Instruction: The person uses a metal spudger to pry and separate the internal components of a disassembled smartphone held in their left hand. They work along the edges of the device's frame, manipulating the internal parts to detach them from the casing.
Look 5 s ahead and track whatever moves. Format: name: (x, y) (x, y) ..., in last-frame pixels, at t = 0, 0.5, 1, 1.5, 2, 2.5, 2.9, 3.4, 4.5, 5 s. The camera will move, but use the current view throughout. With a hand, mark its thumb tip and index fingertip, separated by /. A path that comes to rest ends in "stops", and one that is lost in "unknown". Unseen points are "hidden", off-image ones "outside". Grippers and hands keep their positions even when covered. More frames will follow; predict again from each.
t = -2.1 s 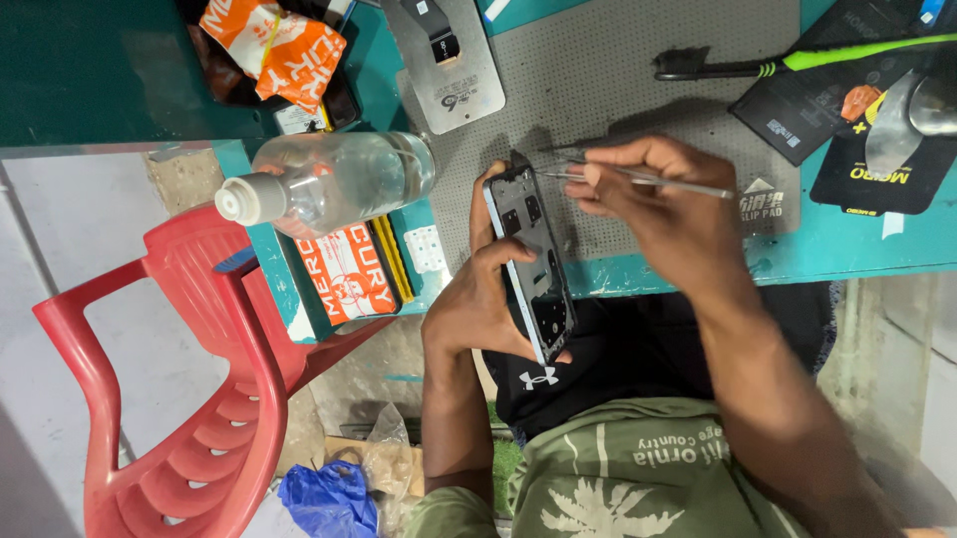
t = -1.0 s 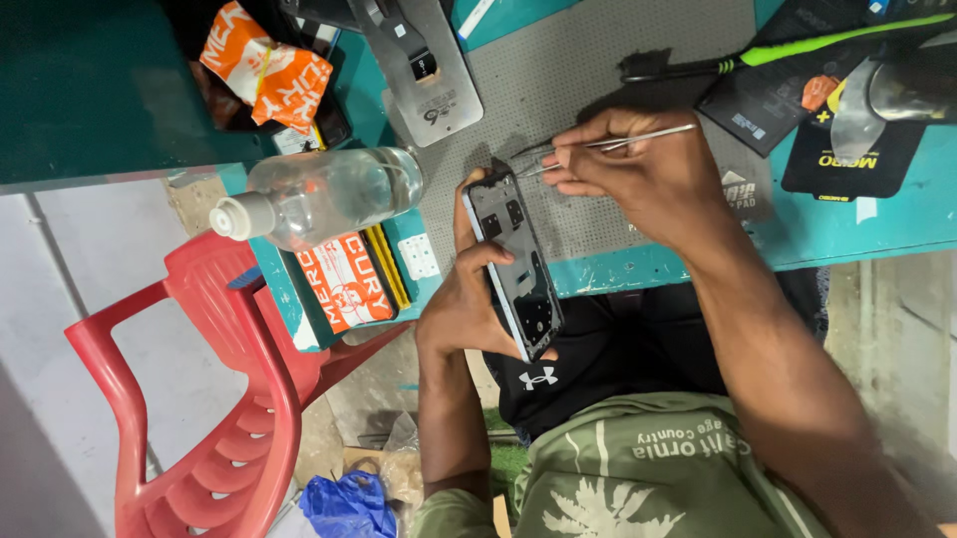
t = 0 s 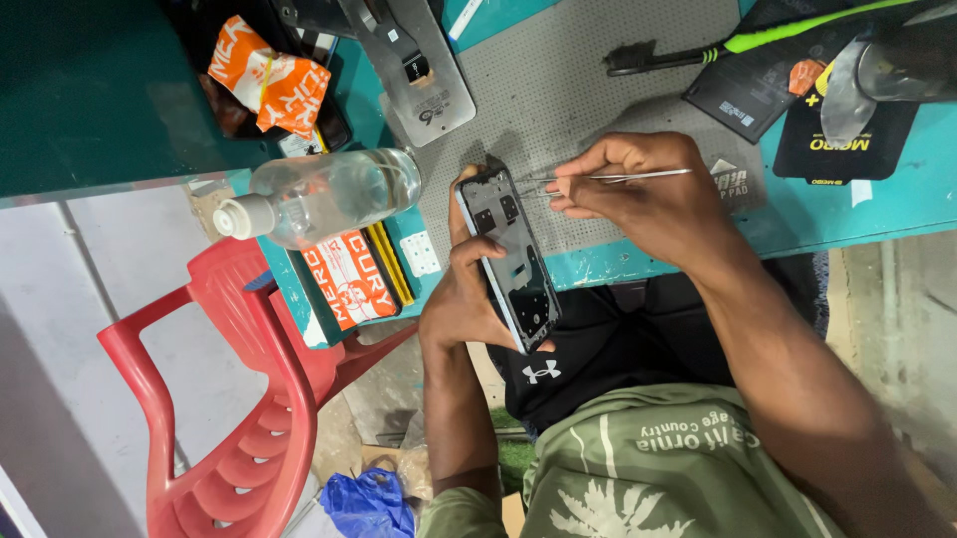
disassembled smartphone frame: (508, 259) (510, 256) (512, 254) (512, 254) (511, 253) (507, 243) (502, 179) (505, 189) (508, 214) (500, 212)
metal tweezers: (606, 178) (611, 196) (615, 211) (623, 224) (629, 239) (643, 237) (660, 153) (656, 153) (715, 139) (725, 124)
left hand: (549, 348)/(491, 242) (552, 344)/(491, 241) (555, 341)/(493, 238) (555, 339)/(495, 241) (555, 340)/(495, 240) (552, 330)/(487, 224) (547, 276)/(481, 158) (547, 291)/(485, 171) (554, 303)/(481, 187) (550, 302)/(479, 182)
right hand: (567, 184)/(562, 176) (573, 200)/(568, 191) (582, 218)/(575, 207) (591, 233)/(584, 222) (597, 248)/(591, 237) (602, 246)/(596, 232) (599, 168)/(614, 134) (590, 173)/(597, 146) (588, 189)/(599, 158) (596, 176)/(616, 127)

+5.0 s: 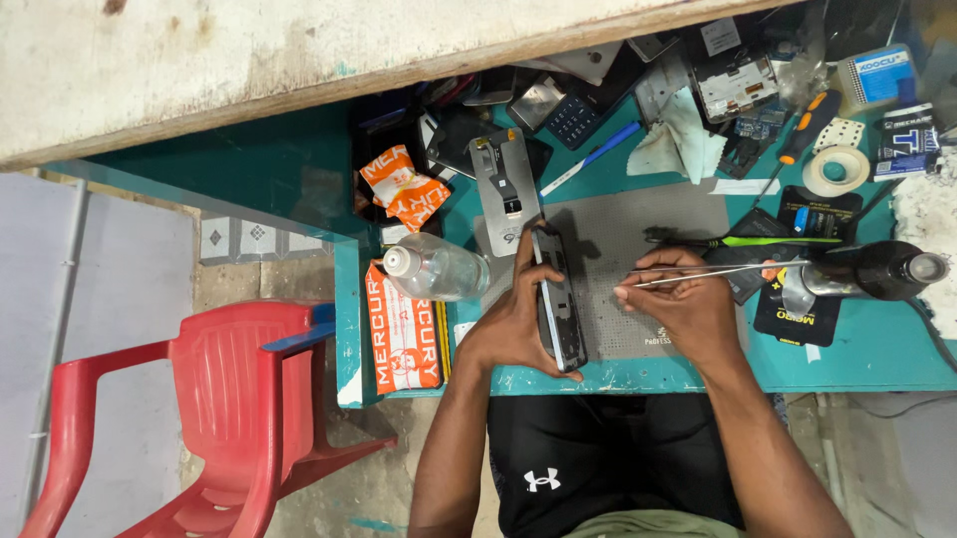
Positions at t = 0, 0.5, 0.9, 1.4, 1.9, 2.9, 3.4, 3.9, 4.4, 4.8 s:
metal tweezers: (709, 272) (701, 292) (692, 338) (700, 317) (679, 305) (629, 292) (630, 292) (630, 293) (631, 286) (635, 280)
right hand: (626, 289)/(642, 264) (619, 302)/(622, 287) (631, 312)/(626, 287) (631, 303)/(640, 289) (632, 289)/(633, 273) (594, 286)/(593, 270) (594, 284)/(592, 267) (595, 287)/(592, 268) (598, 281)/(592, 266) (601, 276)/(593, 266)

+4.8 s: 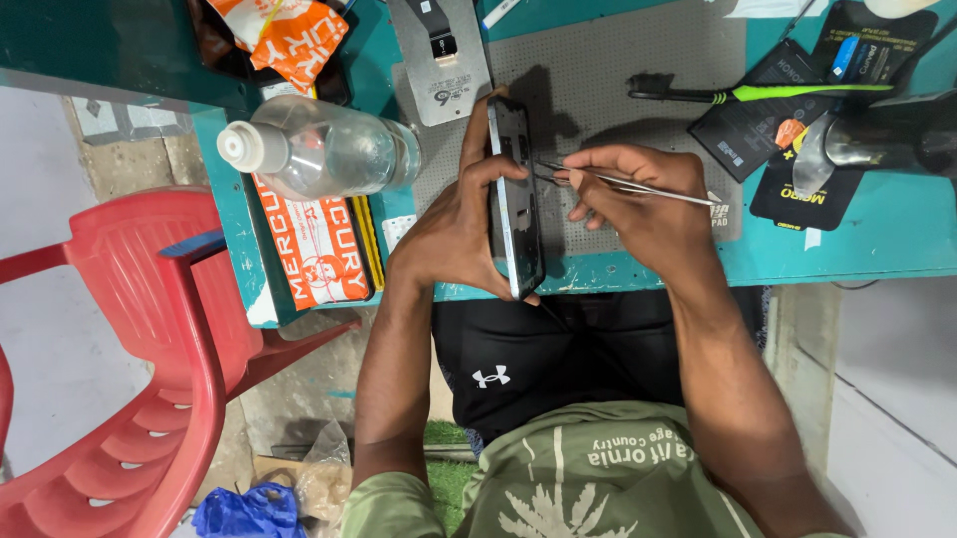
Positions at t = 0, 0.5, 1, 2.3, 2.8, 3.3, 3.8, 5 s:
disassembled smartphone frame: (517, 197) (517, 206) (520, 209) (518, 200) (511, 184) (511, 174) stops
metal tweezers: (625, 184) (632, 192) (627, 225) (598, 288) (605, 303) (594, 300) stops
left hand: (532, 303)/(509, 167) (531, 306)/(516, 171) (535, 309)/(514, 169) (542, 297)/(508, 161) (538, 291)/(502, 151) (537, 283)/(514, 136) (526, 281)/(501, 134) (534, 282)/(510, 135)
right hand: (577, 179)/(568, 162) (583, 188)/(573, 171) (580, 223)/(579, 190) (594, 294)/(595, 261) (599, 299)/(602, 278) (586, 299)/(590, 277) (582, 295)/(585, 272) (583, 294)/(590, 263)

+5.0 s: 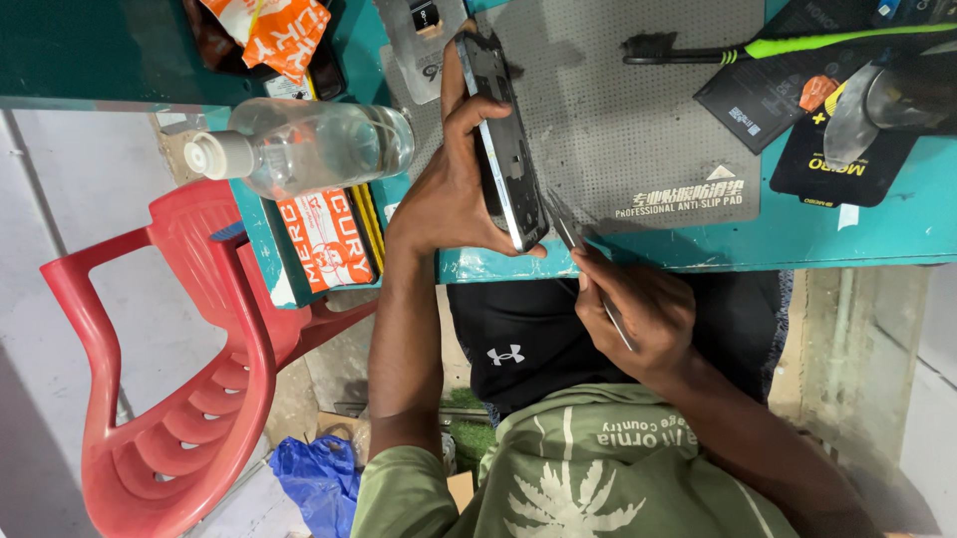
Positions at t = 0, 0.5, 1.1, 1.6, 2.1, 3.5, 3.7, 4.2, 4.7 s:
left hand: (541, 257)/(494, 105) (540, 259)/(496, 112) (539, 257)/(497, 109) (540, 256)/(497, 106) (540, 258)/(495, 106) (554, 255)/(513, 108) stops
right hand: (585, 272)/(582, 242) (581, 263)/(581, 234) (589, 272)/(589, 247) (590, 274)/(591, 251) (591, 274)/(591, 251) (585, 278)/(590, 250) (588, 280)/(590, 252) (595, 283)/(596, 261) (589, 283)/(589, 262)

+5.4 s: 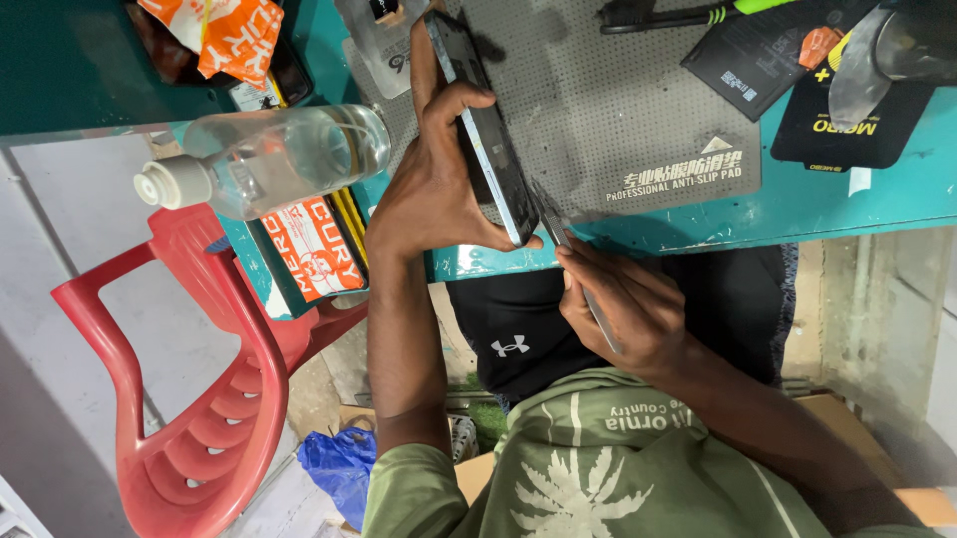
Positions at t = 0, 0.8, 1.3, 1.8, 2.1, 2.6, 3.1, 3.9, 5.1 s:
metal tweezers: (576, 275) (577, 271) (587, 136) (558, 100) stops
dark bottle with label: (918, 42) (918, 42) (918, 42) outside (709, 140) (620, 135) (604, 126) (600, 124) outside
left hand: (540, 243)/(476, 91) (540, 241)/(474, 91) (536, 246)/(467, 95) (534, 247)/(457, 95) (533, 247)/(455, 93) (537, 251)/(456, 100) (535, 249)/(451, 102) (536, 251)/(449, 105) (533, 248)/(454, 96)
right hand: (572, 267)/(570, 246) (576, 270)/(575, 247) (625, 206)/(581, 159) (870, 101)/outside (697, 169)/(690, 120) (590, 150)/(559, 124) (571, 153)/(542, 125) (569, 146)/(540, 123) (919, 130)/outside

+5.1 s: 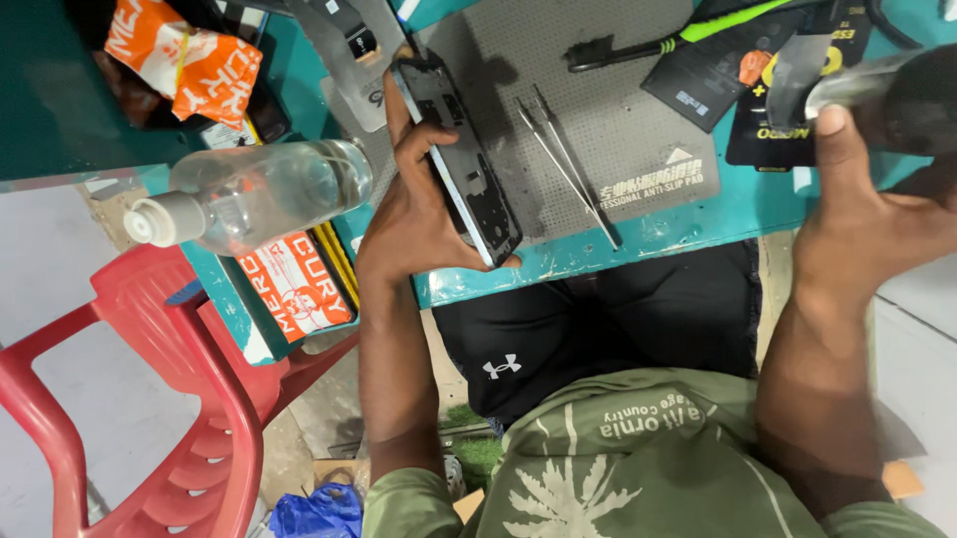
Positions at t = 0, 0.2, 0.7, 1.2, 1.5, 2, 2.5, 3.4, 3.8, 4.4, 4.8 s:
metal tweezers: (571, 169) (571, 169) (571, 169) (667, 235) (669, 214) (617, 257) (583, 275) stops
dark bottle with label: (894, 102) (903, 115) (844, 109) stops
left hand: (518, 264)/(442, 128) (517, 263)/(443, 130) (517, 268)/(440, 134) (518, 269)/(441, 135) (518, 267)/(444, 133) (521, 265)/(454, 127) (527, 262)/(463, 129) stops
right hand: (817, 138)/(892, 104) (838, 152)/(905, 111) (576, 241)/(616, 202) (676, 248)/(696, 244) (646, 209)/(653, 194) (582, 244)/(584, 206) (553, 256)/(550, 224) stops

